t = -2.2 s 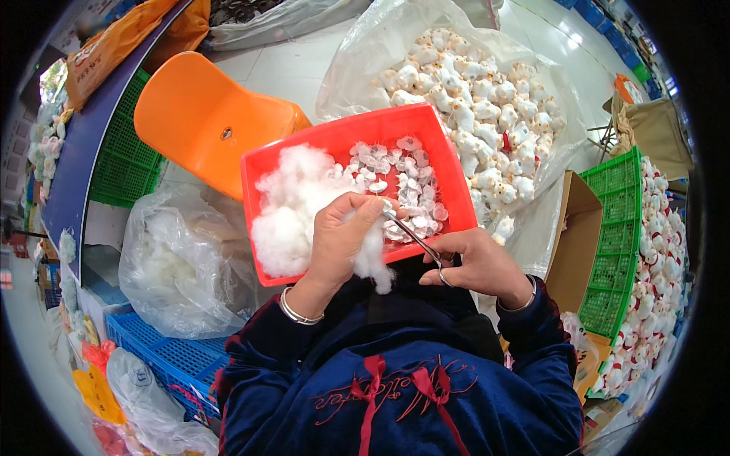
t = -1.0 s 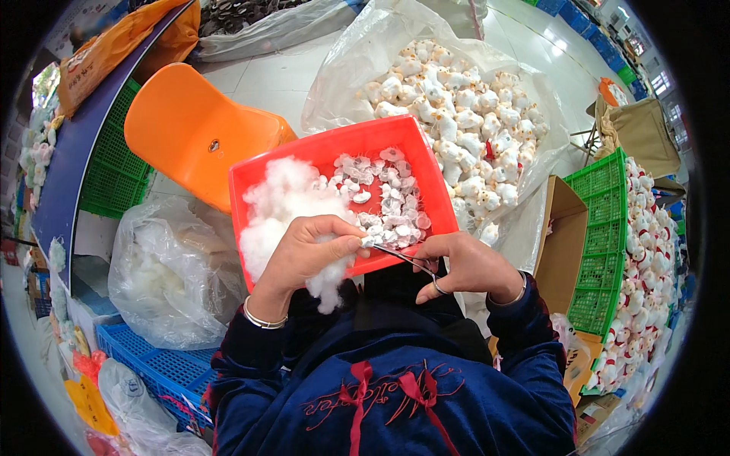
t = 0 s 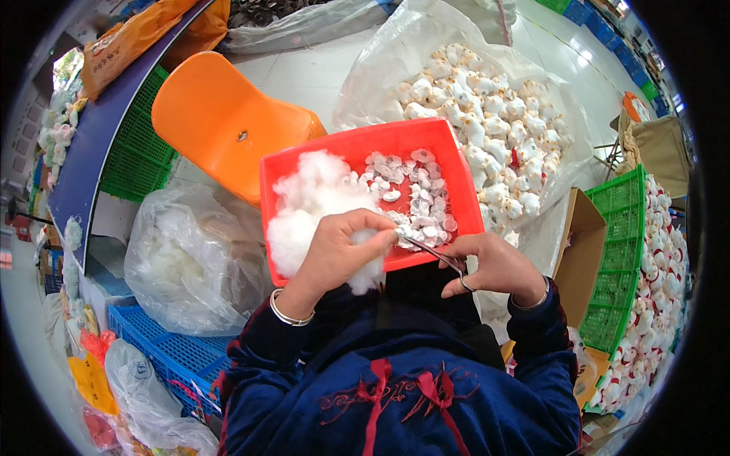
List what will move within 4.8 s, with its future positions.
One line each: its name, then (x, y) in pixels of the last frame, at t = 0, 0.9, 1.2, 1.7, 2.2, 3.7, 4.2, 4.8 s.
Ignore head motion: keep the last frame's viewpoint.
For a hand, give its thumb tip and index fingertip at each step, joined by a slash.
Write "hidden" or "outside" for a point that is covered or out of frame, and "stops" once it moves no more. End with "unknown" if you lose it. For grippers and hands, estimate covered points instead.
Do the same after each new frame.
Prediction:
metal forceps: (436, 253) (445, 264) (448, 266) (458, 262) (475, 245) (459, 251) (455, 264) (480, 261)
small wad of white stuffing: (366, 268) (357, 279) (347, 278) (353, 270) (357, 257) (372, 275) (356, 276) (387, 277)
small white fabric toy piece: (399, 234) (403, 250) (402, 251) (404, 247) (423, 221) (414, 220) (405, 239) (436, 237)
left hand: (388, 234)/(391, 232) (391, 249)/(394, 250) (387, 252)/(394, 244) (382, 235)/(386, 231) (380, 214)/(397, 217) (411, 233)/(414, 214) (392, 236)/(395, 232) (426, 248)/(438, 235)
right hand: (443, 296)/(447, 267) (456, 303)/(452, 269) (460, 304)/(461, 280) (473, 293)/(482, 280) (482, 282)/(489, 271) (461, 286)/(475, 285) (463, 297)/(477, 295) (484, 292)/(497, 288)

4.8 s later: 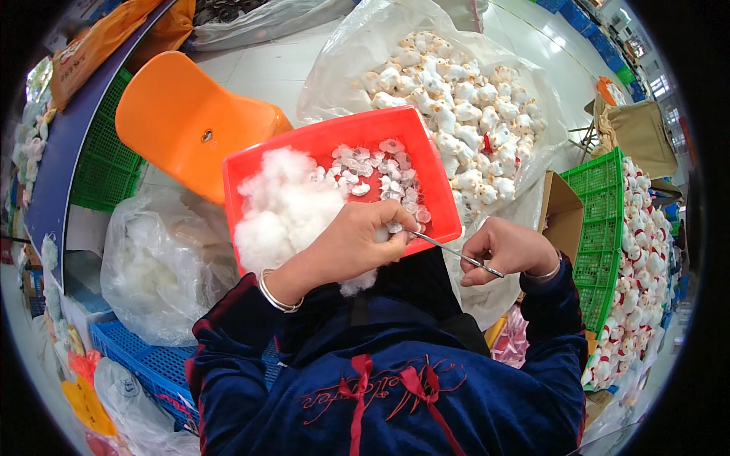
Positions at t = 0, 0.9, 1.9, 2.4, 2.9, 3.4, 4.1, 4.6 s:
metal forceps: (456, 253) (445, 247) (442, 251) (439, 230) (448, 230) (447, 223) (434, 205) (432, 172)
small wad of white stuffing: (360, 277) (341, 271) (348, 279) (329, 266) (323, 244) (323, 245) (335, 249) (361, 266)
small white fabric toy piece: (408, 231) (401, 236) (391, 228) hidden hidden hidden hidden hidden
small white fabric toy piece: hidden hidden hidden hidden hidden (379, 189) (374, 195) (392, 207)
left hand: (399, 244)/(410, 229) (389, 239)/(390, 238) (386, 237)/(387, 230) (369, 221)/(370, 217) (372, 196)/(370, 196) (367, 205)/(366, 201) (365, 199)/(366, 197) (384, 213)/(385, 208)
right hand: (462, 285)/(476, 279) (469, 279)/(484, 264) (456, 284)/(469, 272) (444, 269)/(456, 261) (448, 276)/(456, 257) (444, 264)/(452, 252) (424, 245)/(428, 231) (400, 215)/(400, 201)

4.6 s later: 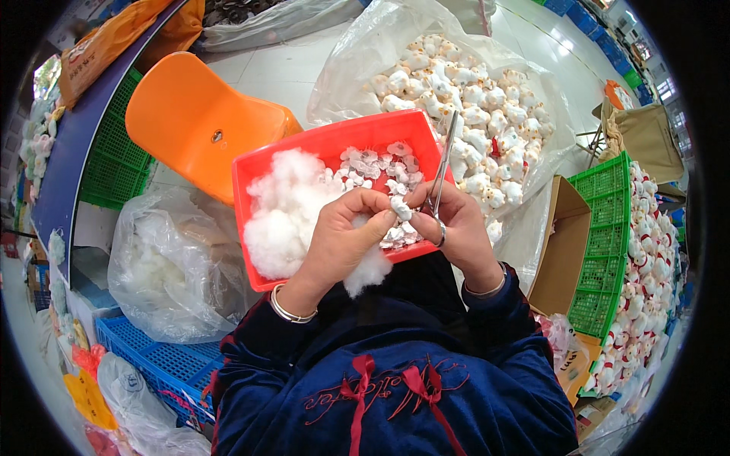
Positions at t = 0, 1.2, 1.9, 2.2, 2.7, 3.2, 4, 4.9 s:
metal forceps: (440, 174) (434, 179) (435, 176) (429, 179) (441, 173) (442, 179) (411, 196) (382, 234)
small wad of white stuffing: (368, 267) (363, 264) (368, 273) (370, 273) (372, 273) (366, 270) (357, 252) (349, 230)
small white fabric toy piece: (400, 209) (399, 213) (401, 216) (397, 218) (401, 216) (394, 214) (349, 181) (338, 181)
left hand: (393, 215)/(393, 210) (386, 215)/(387, 212) (392, 222)/(390, 215) (390, 225)/(389, 219) (396, 223)/(394, 222) (382, 221)/(379, 218) (339, 179)/(348, 181) (323, 178)/(335, 172)
right hand: (407, 217)/(409, 203) (401, 220)/(403, 207) (404, 219)/(403, 205) (400, 220)/(400, 206) (406, 211)/(407, 200) (407, 220)/(408, 209) (406, 239)/(411, 218) (413, 271)/(409, 218)

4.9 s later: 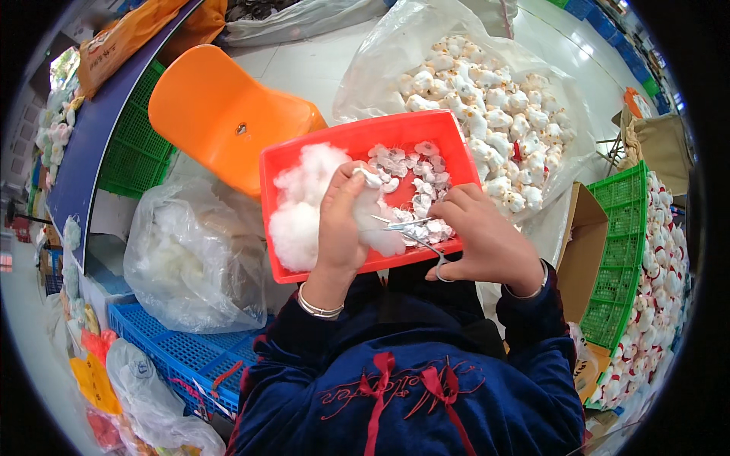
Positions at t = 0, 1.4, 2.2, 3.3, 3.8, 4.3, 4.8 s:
metal forceps: (408, 231) (465, 232) (456, 221) (469, 251) (449, 230) (446, 227) (448, 207)
small wad of white stuffing: (378, 226) (396, 239) (404, 218) (420, 256) (395, 243) (389, 234) (380, 223)
small white fabric toy piece: (368, 177) (400, 220) (396, 195) (426, 232) (390, 211) (383, 202) (378, 191)
left hand: (354, 172)/(366, 168) (395, 223)/(399, 219) (397, 203)/(394, 198) (415, 241)/(424, 230) (392, 218)/(396, 215) (382, 208)/(387, 203) (376, 200)/(382, 195)
right hand: (436, 270)/(435, 217) (470, 269)/(468, 225) (476, 254)/(472, 226) (482, 280)/(474, 253) (475, 264)/(473, 224) (466, 257)/(465, 232) (470, 252)/(474, 206)

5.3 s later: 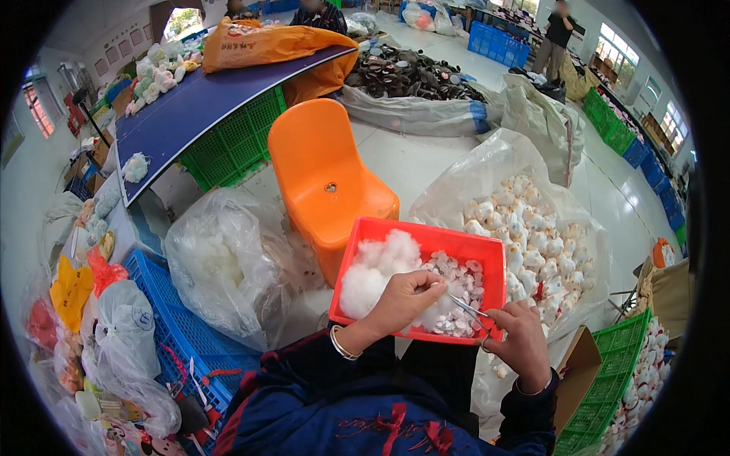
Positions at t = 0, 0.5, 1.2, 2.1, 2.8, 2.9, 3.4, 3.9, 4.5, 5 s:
metal forceps: (471, 310) (467, 321) (464, 323) (469, 316) (479, 313) (469, 313) (476, 313) (475, 316) (465, 311) (477, 308)
small wad of white stuffing: (431, 310) (417, 321) (411, 328) (416, 329) (412, 321) (414, 323) (417, 324) (418, 323) (414, 326) (417, 317)
small white fabric toy piece: (443, 284) (437, 295) (434, 301) (438, 303) (434, 289) (437, 290) (443, 293) (443, 291) (437, 297) (435, 288)
left hand: (441, 287)/(442, 287) (436, 297)/(442, 298) (434, 303)/(434, 302) (436, 305)/(438, 301) (434, 289)/(436, 289) (435, 291)/(438, 292) (440, 296)/(443, 294) (440, 294)/(444, 292) (439, 300)/(440, 298) (431, 288)/(437, 286)
right hand: (482, 344)/(488, 318) (481, 346)/(484, 326) (482, 355)/(493, 311) (485, 348)/(494, 304) (489, 344)/(501, 303) (485, 341)/(495, 303) (488, 341)/(495, 310) (487, 344)/(490, 323) (483, 340)/(487, 310) (481, 339)/(489, 306)

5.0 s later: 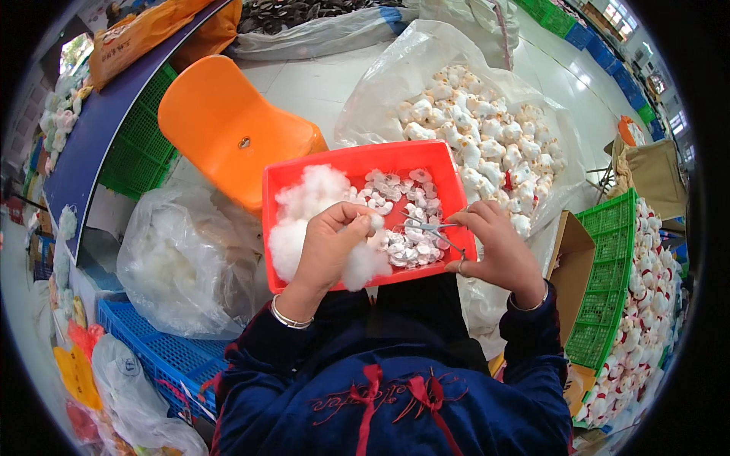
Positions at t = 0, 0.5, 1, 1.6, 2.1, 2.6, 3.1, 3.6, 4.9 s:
metal forceps: (435, 230) (419, 239) (399, 259) (416, 229) (401, 230) (414, 229) (413, 225) (412, 228) (407, 224)
small wad of white stuffing: (365, 262) (372, 264) (387, 251) (370, 246) (372, 245) (364, 253) (363, 258) (369, 255) (362, 245)
small white fabric toy piece: (374, 221) (384, 222) (383, 209) (374, 201) (366, 194) (381, 208) (376, 212) (378, 206) (372, 197)
left hand: (369, 224)/(376, 218) (377, 225)/(385, 219) (382, 220)/(382, 206) (368, 209)/(370, 197) (369, 204)/(369, 194) (379, 213)/(383, 202) (367, 209)/(373, 206) (371, 211)/(376, 203) (369, 204)/(375, 189)
right hand: (451, 265)/(448, 224) (447, 269)/(446, 246) (386, 290)/(386, 292) (420, 264)/(432, 231) (407, 266)/(417, 247) (434, 261)/(437, 238) (443, 259)/(439, 217) (439, 263)/(439, 241) (426, 261)/(431, 237)

